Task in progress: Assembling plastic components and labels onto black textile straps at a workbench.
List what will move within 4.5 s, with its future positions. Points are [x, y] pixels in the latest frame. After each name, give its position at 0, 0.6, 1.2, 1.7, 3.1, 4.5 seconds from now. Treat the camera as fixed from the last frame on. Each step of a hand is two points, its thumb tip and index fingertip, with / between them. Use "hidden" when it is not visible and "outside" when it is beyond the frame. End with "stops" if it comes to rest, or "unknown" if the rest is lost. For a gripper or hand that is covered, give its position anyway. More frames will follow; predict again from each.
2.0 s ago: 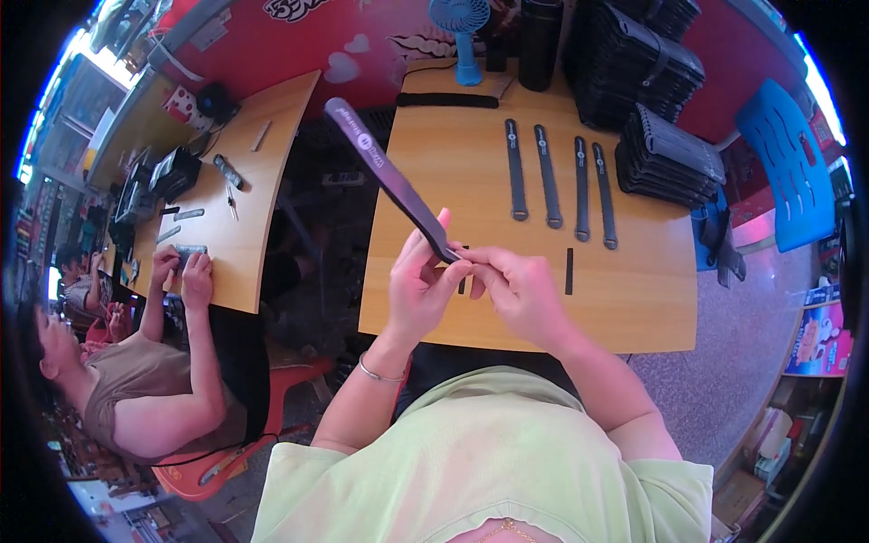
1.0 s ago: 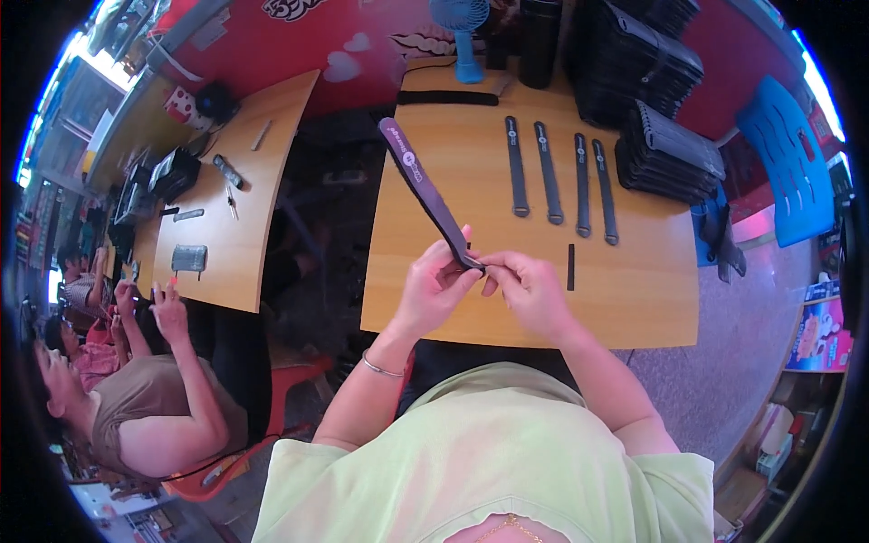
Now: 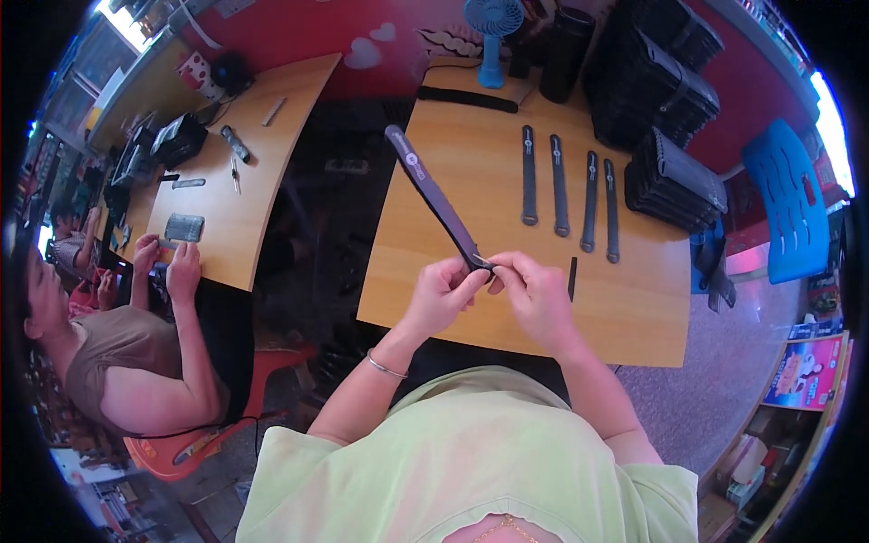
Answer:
bunch of black logo straps: [434, 198] [486, 243] [432, 216] [439, 262] [350, 280] [409, 208]
black logo strap: hidden hidden hidden [487, 212] [492, 170] [492, 170]
left hand: [488, 269]/[488, 275] [489, 288]/[485, 275] [442, 238]/[454, 229] [428, 295]/[441, 293] [357, 294]/[375, 280] [416, 238]/[415, 227]
right hand: [507, 266]/[499, 257] [507, 292]/[502, 285] [459, 289]/[455, 250] [516, 164]/[511, 169] [563, 224]/[557, 214] [632, 299]/[629, 278]

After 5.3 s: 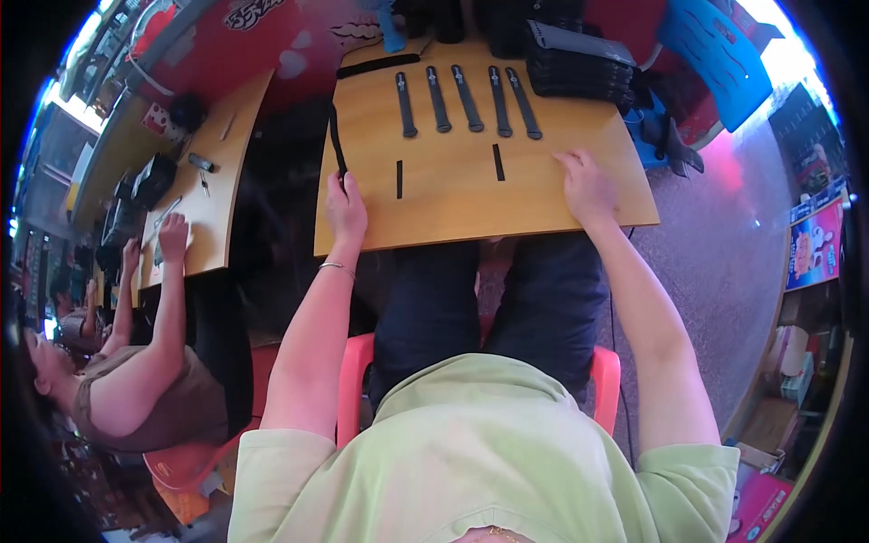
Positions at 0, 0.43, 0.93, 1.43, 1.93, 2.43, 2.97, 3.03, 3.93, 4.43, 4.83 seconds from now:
bunch of black logo straps: [338, 152] [337, 149] [332, 156] [317, 159] [354, 159] [358, 142] [343, 156] [342, 157] [333, 167] [326, 200] [352, 147]
left hand: [353, 172]/[351, 170] [349, 171]/[350, 169] [345, 170]/[351, 166] [334, 175]/[340, 169] [359, 164]/[379, 150] [404, 167]/[404, 148] [406, 169]/[400, 156] [406, 171]/[400, 157] [405, 169]/[399, 154] [402, 171]/[388, 158] [398, 172]/[394, 167]
right hand: [577, 168]/[566, 152] [575, 170]/[564, 154] [575, 171]/[564, 156] [572, 172]/[566, 155] [507, 169]/[496, 156] [442, 186]/[427, 159] [443, 188]/[423, 158] [444, 188]/[424, 161] [430, 181]/[422, 162] [426, 190]/[412, 162] [421, 179]/[416, 171]

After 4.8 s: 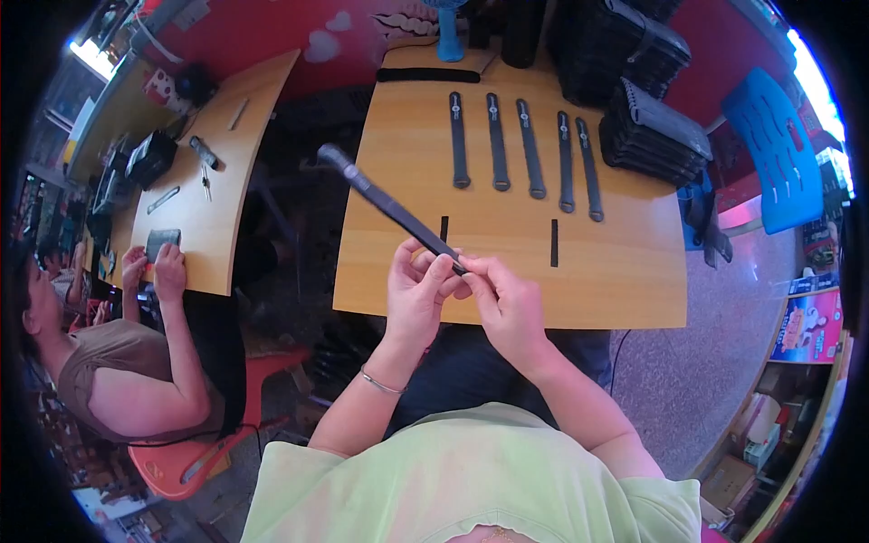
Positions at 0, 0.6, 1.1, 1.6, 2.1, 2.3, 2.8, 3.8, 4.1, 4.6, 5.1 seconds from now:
bunch of black logo straps: [394, 210] [451, 181] [427, 185] [469, 247] [414, 246] [414, 267] [364, 320] [329, 211] [332, 220] [322, 238] [311, 250]
black logo strap: hidden hidden hidden hidden hidden [429, 268] [425, 70] [421, 138] stops
thin wooden pick: [471, 267] [472, 259] hidden hidden hidden hidden hidden [419, 262] [425, 264] stops
left hand: [448, 254]/[442, 243] [472, 265]/[462, 246] [481, 263]/[475, 274] [472, 309]/[465, 310] [428, 267]/[439, 251] [422, 289]/[432, 278] [361, 347]/[365, 349] [388, 245]/[381, 212] [399, 251]/[390, 218] [412, 256]/[387, 225] [407, 257]/[378, 222]
right hand: [474, 271]/[470, 259] [488, 268]/[477, 259] [493, 263]/[482, 258] [513, 242]/[501, 233] [452, 297]/[440, 267] [440, 242]/[434, 235] [469, 25]/[471, 27] [440, 263]/[419, 234] [448, 276]/[427, 245] [451, 278]/[427, 246] [445, 269]/[425, 242]

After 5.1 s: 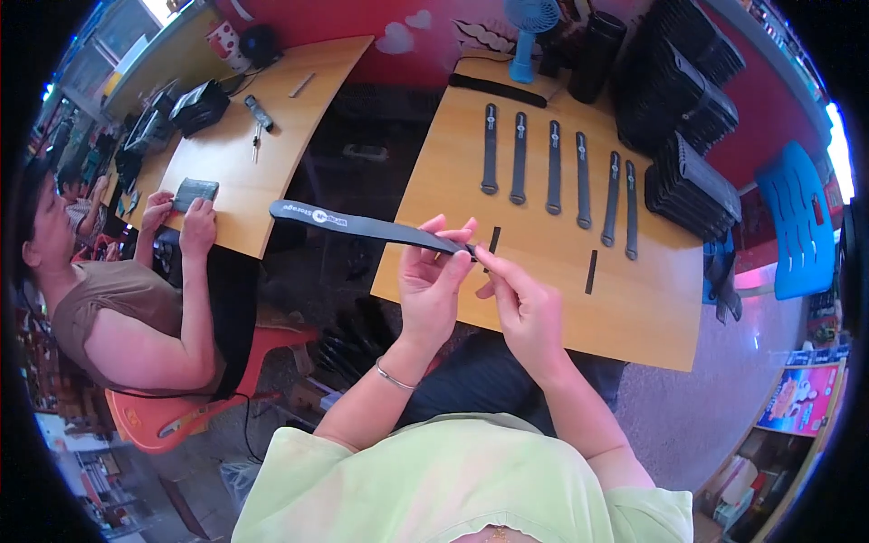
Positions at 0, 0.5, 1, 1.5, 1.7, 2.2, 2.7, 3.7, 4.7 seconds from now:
bunch of black logo straps: [376, 228] [375, 248] [371, 247] [380, 302] [372, 295] [412, 162] [435, 160] [434, 163] [411, 216]
thin wooden pick: [487, 270] [487, 273] [485, 272] [479, 272] [471, 253] hidden hidden [495, 260] [585, 310]
left hand: [470, 255]/[448, 216] [471, 264]/[450, 221] [471, 266]/[452, 223] [472, 266]/[451, 256] [470, 261]/[446, 236] [471, 245]/[457, 233] [480, 251]/[474, 234] [482, 249]/[477, 238] [446, 256]/[448, 228]
right hand: [502, 274]/[489, 245] [498, 281]/[490, 251] [491, 280]/[484, 253] [487, 281]/[478, 244] [484, 265]/[479, 238] [484, 259]/[480, 241] [494, 260]/[489, 248] [505, 263]/[496, 251] [490, 295]/[486, 268]

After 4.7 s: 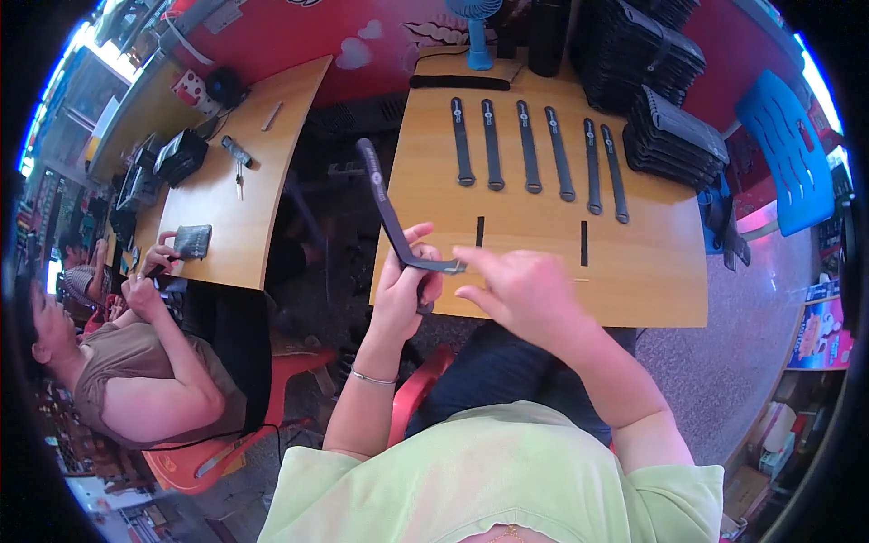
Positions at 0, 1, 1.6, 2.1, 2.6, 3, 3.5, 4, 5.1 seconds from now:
bunch of black logo straps: [390, 221] [347, 268] [383, 222] [388, 235] [379, 236] [376, 236] [369, 255] [367, 289] [396, 288]
thin wooden pick: [578, 281] hidden [464, 256] [488, 259] [486, 275] [587, 298] [584, 304] [581, 310] [470, 248]
left hand: [431, 254]/[429, 226] [352, 287]/[377, 266] [405, 232]/[416, 209] [438, 252]/[430, 212] [449, 255]/[434, 216] [455, 256]/[438, 224] [464, 260]/[442, 233] [464, 262]/[442, 241] [462, 255]/[448, 231]
right hand: [479, 284]/[469, 258] [437, 141]/[443, 137] [455, 265]/[448, 245] [499, 271]/[485, 244] [500, 283]/[484, 250] [503, 284]/[483, 255] [504, 280]/[486, 254] [493, 280]/[477, 247] [483, 261]/[488, 254]

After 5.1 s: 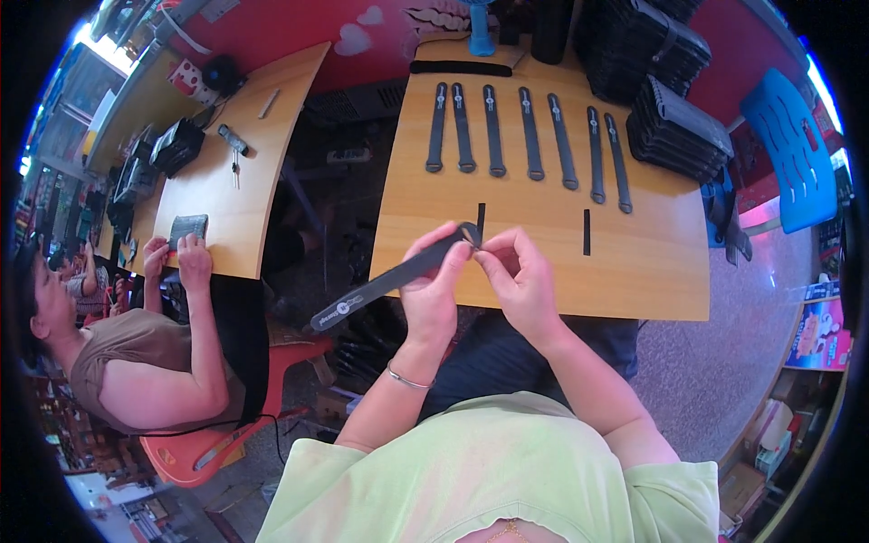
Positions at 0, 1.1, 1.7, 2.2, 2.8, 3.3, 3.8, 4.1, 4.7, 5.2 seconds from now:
bunch of black logo straps: [394, 278] [402, 191] [405, 191] [408, 196] [417, 185] [406, 201] [402, 218] [396, 259] [414, 317] [407, 264]
thin wooden pick: [470, 238] hidden hidden [484, 252] [484, 260] hidden hidden hidden hidden hidden
left hand: [462, 244]/[447, 220] [483, 246]/[481, 245] [480, 257]/[477, 258] [482, 254]/[475, 253] [484, 263]/[481, 258] [485, 276]/[478, 279] [490, 280]/[484, 279] [480, 262]/[491, 273] [484, 260]/[495, 281] [479, 249]/[482, 276]
right hand: [483, 251]/[487, 243] [497, 251]/[486, 236] [491, 259]/[482, 246] [498, 259]/[493, 250] [491, 271]/[485, 260] [497, 280]/[491, 270] [504, 288]/[499, 278] [510, 289]/[508, 271] [515, 265]/[504, 243] [517, 264]/[506, 247]

